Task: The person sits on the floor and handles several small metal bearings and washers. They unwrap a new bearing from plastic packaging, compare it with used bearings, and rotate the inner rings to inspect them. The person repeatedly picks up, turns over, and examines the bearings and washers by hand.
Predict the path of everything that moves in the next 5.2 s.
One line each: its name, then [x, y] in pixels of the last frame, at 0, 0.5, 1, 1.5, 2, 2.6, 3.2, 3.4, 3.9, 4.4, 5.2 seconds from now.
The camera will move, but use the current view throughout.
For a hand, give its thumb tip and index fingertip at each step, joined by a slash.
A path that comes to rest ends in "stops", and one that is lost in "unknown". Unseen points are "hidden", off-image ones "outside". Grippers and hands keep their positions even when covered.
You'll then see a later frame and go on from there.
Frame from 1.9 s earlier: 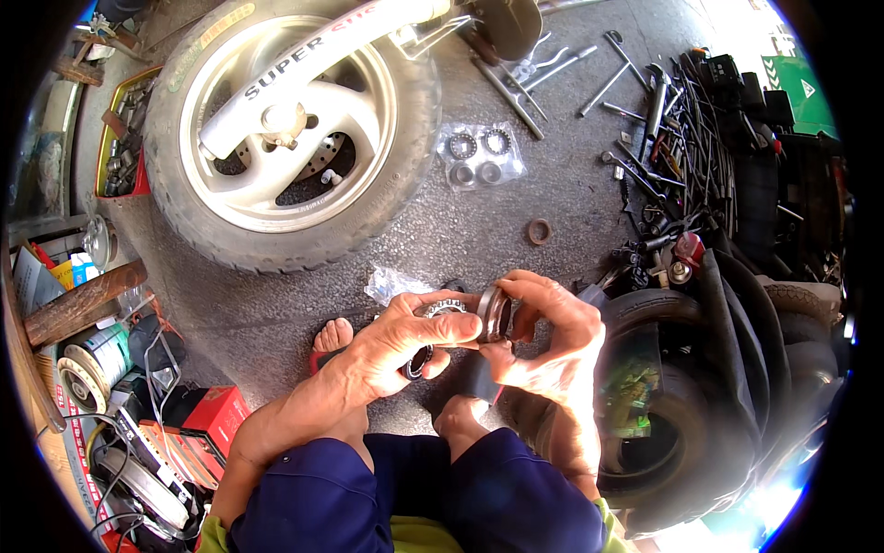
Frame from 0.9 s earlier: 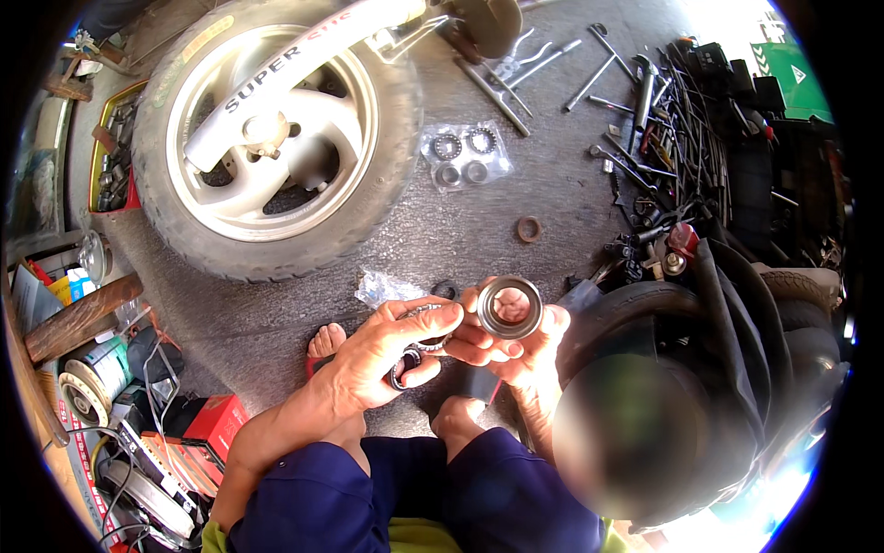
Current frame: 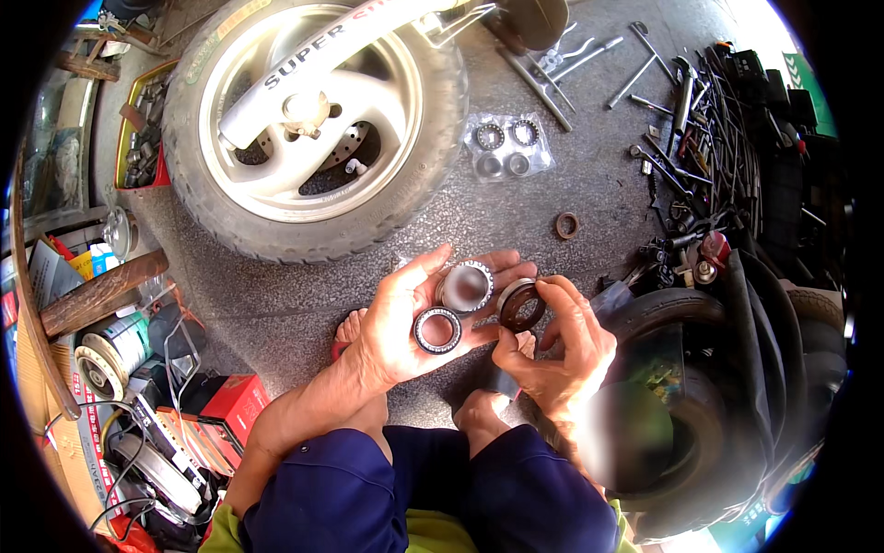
black ball bearing: [438, 329] [435, 332] [437, 343] [440, 344] [444, 346] [456, 364] [451, 358] [454, 357] [437, 351] [449, 350] [438, 347]
thin silver ball cage ring: [467, 285] [464, 289] [468, 311] [485, 320] [490, 328] [500, 356] [491, 344] [485, 345] [468, 347] hidden hidden
wide silver bearing race: [515, 303] [509, 310] [502, 333] [506, 337] [507, 337] [518, 371] [510, 358] [500, 362] [485, 354] [468, 344] [453, 337]
small silver bearing race: [463, 288] [461, 292] [466, 312] [467, 312] [473, 319] [487, 342] [486, 327] [491, 330] [499, 304] [525, 302] [507, 295]
dark rusty bearing race: [524, 307] [575, 260] [544, 252] [515, 245] stops
left hand: [443, 242]/[511, 258] [440, 240]/[513, 260] [438, 245]/[515, 291] [433, 243]/[518, 289] [445, 245]/[523, 295] [466, 266]/[530, 318] [468, 269]/[520, 298] [472, 273]/[524, 299] [470, 293]/[507, 315] [489, 305]/[503, 306] [474, 299]/[483, 289]
right hand: [506, 330]/[541, 285] [550, 278]/[575, 247] [499, 266]/[509, 240] [505, 324]/[506, 310] [516, 313]/[512, 290] [497, 337]/[500, 319] [497, 337]/[504, 318] [496, 362]/[503, 335] [494, 348]/[510, 325] [520, 338]/[530, 301] [528, 318]/[505, 265]

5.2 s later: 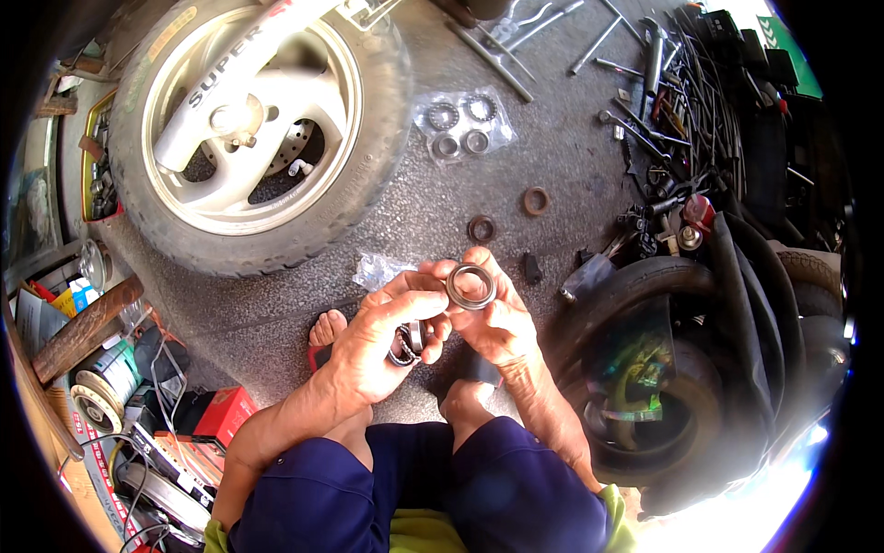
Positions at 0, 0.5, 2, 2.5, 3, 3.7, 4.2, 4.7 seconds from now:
black ball bearing: [402, 348] [376, 342] [383, 343] [377, 356] [380, 351] [384, 344] [381, 351] [387, 332]
wide silver bearing race: [416, 336] [386, 332] [394, 334] hidden hidden [406, 340] [396, 339] [395, 303]
small silver bearing race: [470, 286] [425, 300] [431, 298] [430, 317] [426, 313] [443, 323] [482, 320] [486, 299]
dark rusty bearing race: [481, 229] [481, 229] [512, 254] [510, 291] [480, 239] stops
left hand: [433, 294]/[444, 282] [404, 297]/[416, 301] [400, 303]/[429, 301] [390, 332]/[426, 320] [421, 337]/[437, 325] [441, 358]/[438, 334] [397, 285]/[440, 315] [353, 234]/[444, 264]
right hand: [494, 310]/[466, 254] [430, 336]/[433, 289] [549, 264]/[495, 239] [565, 296]/[482, 269] [474, 254]/[488, 227] [452, 364]/[447, 297] [470, 356]/[476, 288] [479, 331]/[493, 271]

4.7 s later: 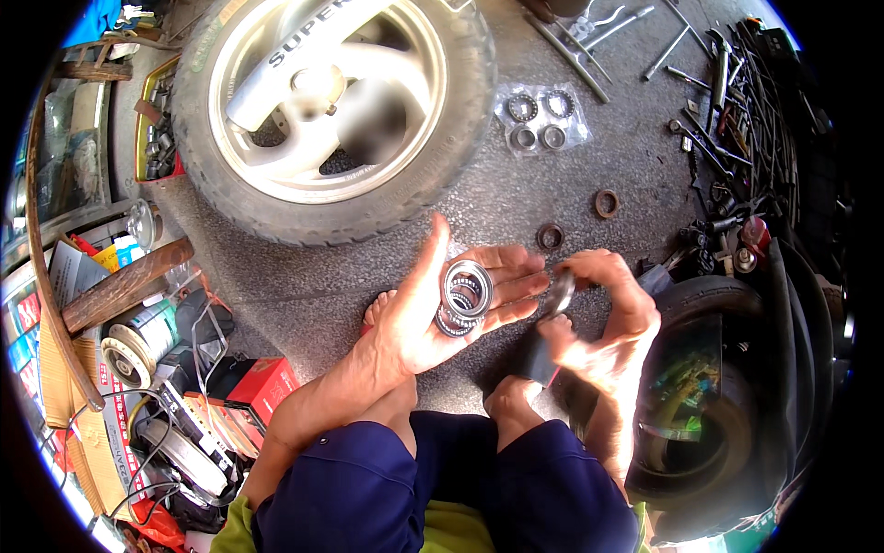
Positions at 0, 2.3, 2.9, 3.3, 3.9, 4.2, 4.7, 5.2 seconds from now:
black ball bearing: [454, 317] [472, 353] [468, 349] [480, 310] [479, 325] [472, 339] [474, 364] [548, 292]
thin silver ball cage ring: [463, 301] [505, 336] [501, 331] [508, 288] [513, 297] [516, 302] [516, 308] [509, 314]
wide silver bearing race: [466, 288] [534, 318] [533, 312] [539, 260] [545, 271] [551, 277] [556, 283] [536, 275]
small silver bearing race: [559, 293] [542, 317] [569, 305] hidden hidden hidden hidden [590, 338]
left hand: [431, 213]/[519, 254] [496, 257]/[558, 298] [451, 227]/[561, 287] [430, 193]/[557, 234] [440, 200]/[573, 246] [441, 200]/[580, 251] [449, 204]/[583, 258] [446, 208]/[570, 264]
right hand: [548, 326]/[570, 266] [549, 340]/[553, 292] [581, 304]/[592, 283] [605, 337]/[594, 337] [506, 346]/[484, 297] [493, 359]/[478, 308] [483, 379]/[483, 319] [544, 324]/[566, 270]

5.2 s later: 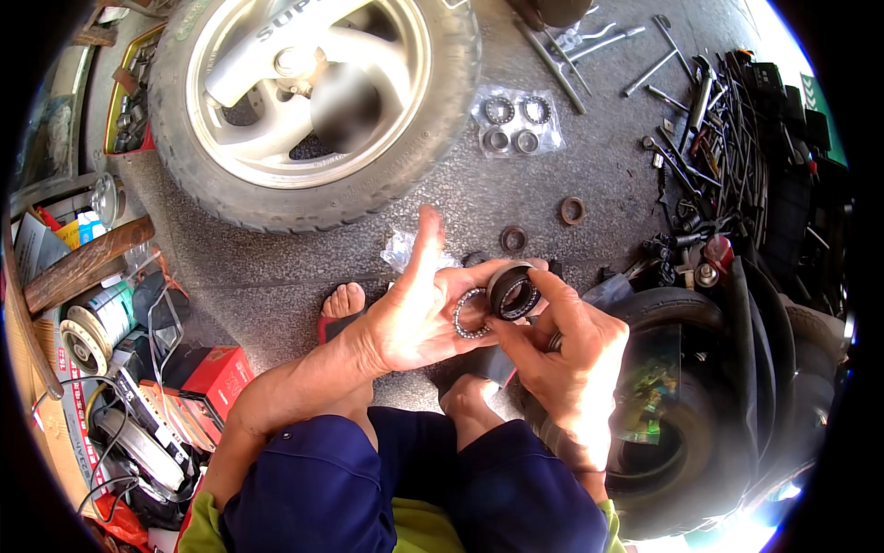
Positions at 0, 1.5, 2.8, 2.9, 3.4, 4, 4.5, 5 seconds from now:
black ball bearing: [514, 293] [518, 291] [527, 306] [529, 307] [532, 303] [534, 306] [528, 310] [450, 340]
wide silver bearing race: [503, 275] hidden [515, 300] [516, 301] [523, 294] [524, 299] [537, 294] [528, 274]
left hand: [418, 202]/[536, 267] [422, 206]/[532, 275] [504, 274]/[536, 285] [504, 278]/[537, 285] [504, 280]/[538, 277] [508, 288]/[536, 282] [508, 281]/[538, 284] [496, 259]/[523, 276]
right hand: [508, 324]/[534, 272] [510, 323]/[540, 264] [513, 339]/[541, 281] [515, 340]/[544, 281] [526, 342]/[546, 304] [531, 332]/[533, 322] [545, 330]/[548, 322] [456, 367]/[462, 347]

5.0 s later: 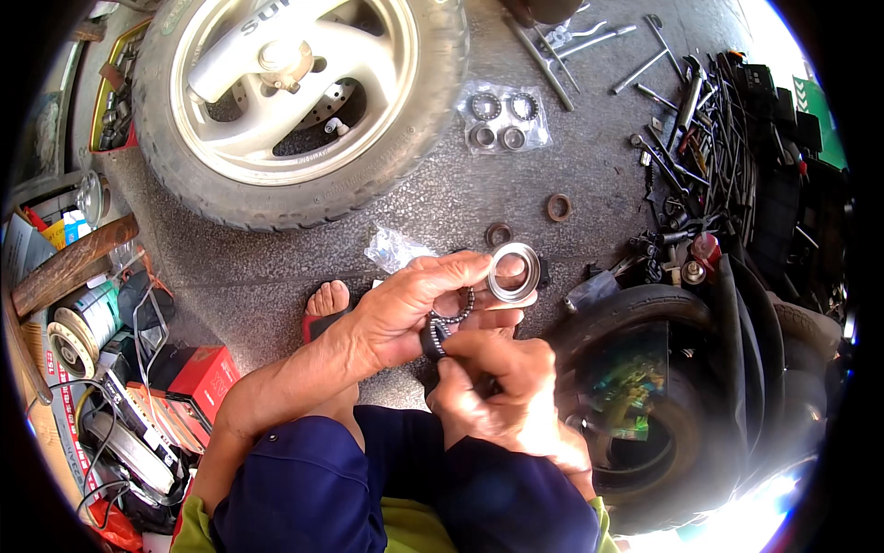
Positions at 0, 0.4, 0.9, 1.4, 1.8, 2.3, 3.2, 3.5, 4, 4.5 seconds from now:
black ball bearing: [434, 339] [423, 324] [418, 341] [395, 347] [399, 348] [405, 348] [396, 350] [385, 349] [388, 342] [387, 342]
thin silver ball cage ring: [452, 301] [447, 295] [448, 323] [422, 331] [426, 332] [431, 331] [420, 341] [410, 337] hidden hidden
wide silver bearing race: [512, 271] [506, 261] [511, 306] [476, 325] [481, 321] [532, 325] [456, 338] [443, 330] [444, 318] [445, 318]
dark rusty bearing race: [497, 234] [497, 234] [497, 234] [497, 234] [497, 234] [497, 234] [497, 234] [493, 236] [540, 269] [532, 284]
left hand: [480, 257]/[508, 274] [473, 248]/[503, 265] [480, 289]/[498, 306] [448, 304]/[461, 317] [449, 304]/[459, 316] [462, 300]/[475, 313] [443, 313]/[470, 319] [428, 307]/[457, 314] [421, 290]/[458, 303] [423, 287]/[457, 304]
right hand: [440, 366]/[447, 346] [426, 355]/[428, 333] [532, 306]/[522, 305] [488, 335]/[487, 337] [507, 320]/[489, 326] [525, 316]/[496, 330] [494, 257]/[519, 227] [487, 252]/[502, 223] [566, 277]/[515, 248] [561, 293]/[500, 263]

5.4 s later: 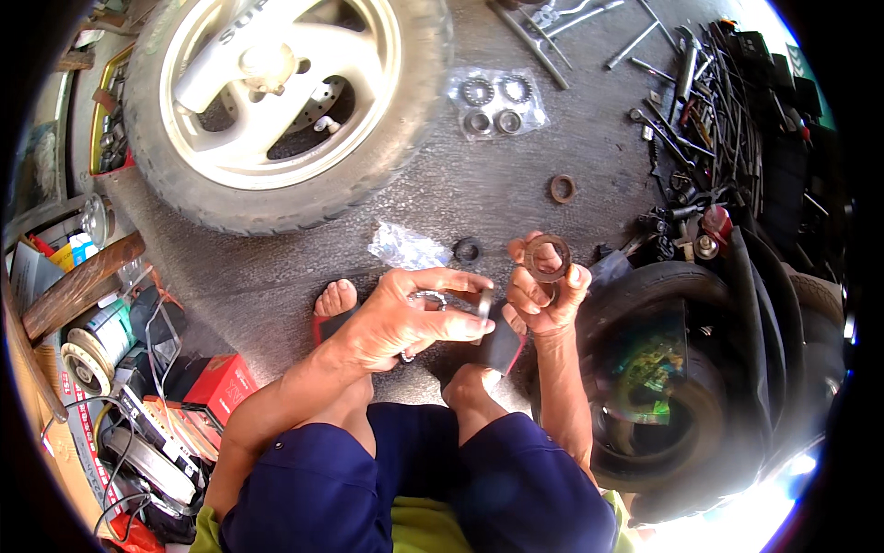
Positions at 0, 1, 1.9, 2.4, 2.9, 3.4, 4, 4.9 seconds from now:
black ball bearing: [405, 353] [398, 332] [398, 315] [407, 321] [401, 315] [394, 314] stops
thin silver ball cage ring: hidden [419, 308] [415, 286] [421, 295] [417, 283] [409, 284] [409, 290] [413, 292]
wide silver bearing race: [485, 307] [456, 289] [449, 263] [463, 269] [451, 263] [438, 264] [441, 270] [444, 274]
small silver bearing race: [544, 293] hidden [545, 252] [501, 309] [529, 276] [528, 271] [555, 263] [569, 265]
dark rusty bearing race: [547, 257] [509, 229] stops
rusty brown metal ring: [562, 188] [562, 188] [562, 188] [562, 188] [562, 188] [562, 188] [562, 188] [565, 229]
left hand: [475, 323]/[483, 290] [429, 263]/[467, 274] [411, 236]/[464, 253] [444, 267]/[460, 253] [418, 238]/[460, 255] [409, 232]/[454, 255] [411, 239]/[454, 262] [410, 238]/[461, 262]
right hand: [577, 273]/[527, 237] [500, 241]/[516, 212] [526, 252]/[527, 238] [464, 308]/[470, 293] [500, 291]/[510, 247] [505, 274]/[528, 246] [554, 239]/[553, 223] [594, 239]/[535, 225]

